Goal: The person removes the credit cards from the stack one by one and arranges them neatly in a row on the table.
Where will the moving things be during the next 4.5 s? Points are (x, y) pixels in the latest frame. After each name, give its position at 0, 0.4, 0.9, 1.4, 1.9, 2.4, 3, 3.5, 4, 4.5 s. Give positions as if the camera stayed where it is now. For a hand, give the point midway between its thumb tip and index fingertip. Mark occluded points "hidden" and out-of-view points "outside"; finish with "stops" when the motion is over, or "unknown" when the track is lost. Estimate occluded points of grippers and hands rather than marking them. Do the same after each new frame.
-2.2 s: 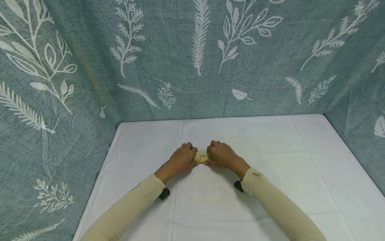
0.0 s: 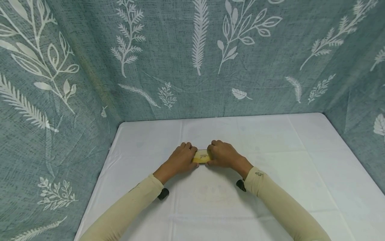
yellow credit card: (202, 156) (202, 156) (200, 157) (199, 157) (198, 159) (197, 161) (196, 163) (194, 164) (193, 165) (191, 167)
left hand: (190, 156) (189, 156) (188, 157) (186, 158) (185, 159) (183, 161) (182, 163) (180, 164) (179, 165) (177, 167)
right hand: (200, 157) (199, 157) (198, 157) (197, 157) (197, 159) (195, 162) (195, 164) (194, 165) (193, 166) (191, 167)

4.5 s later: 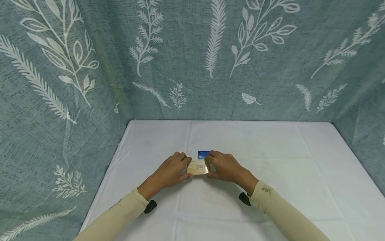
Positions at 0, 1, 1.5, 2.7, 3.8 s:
yellow credit card: (198, 167) (196, 170) (196, 171) (193, 173) (190, 176)
left hand: (184, 167) (183, 169) (182, 170) (180, 172) (177, 175)
right hand: (198, 167) (196, 170) (196, 171) (193, 173) (191, 176)

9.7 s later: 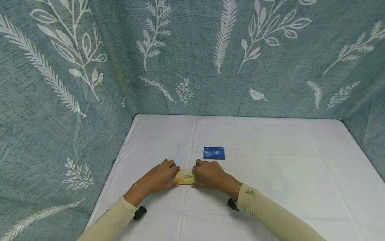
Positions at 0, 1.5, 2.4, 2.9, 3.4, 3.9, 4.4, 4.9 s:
left hand: (172, 176) (171, 175) (171, 176) (171, 176) (171, 176) (173, 174) (181, 165) (188, 158)
right hand: (186, 177) (184, 177) (184, 177) (184, 177) (185, 176) (186, 175) (196, 166) (203, 163)

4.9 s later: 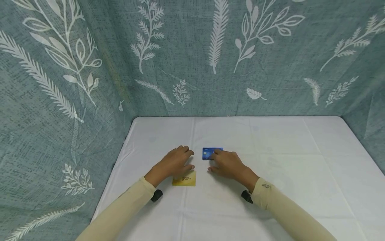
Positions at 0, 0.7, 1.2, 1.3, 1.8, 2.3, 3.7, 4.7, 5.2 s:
left hand: (187, 159) (193, 154) (197, 152) (198, 152) stops
right hand: (202, 163) (209, 156) stops

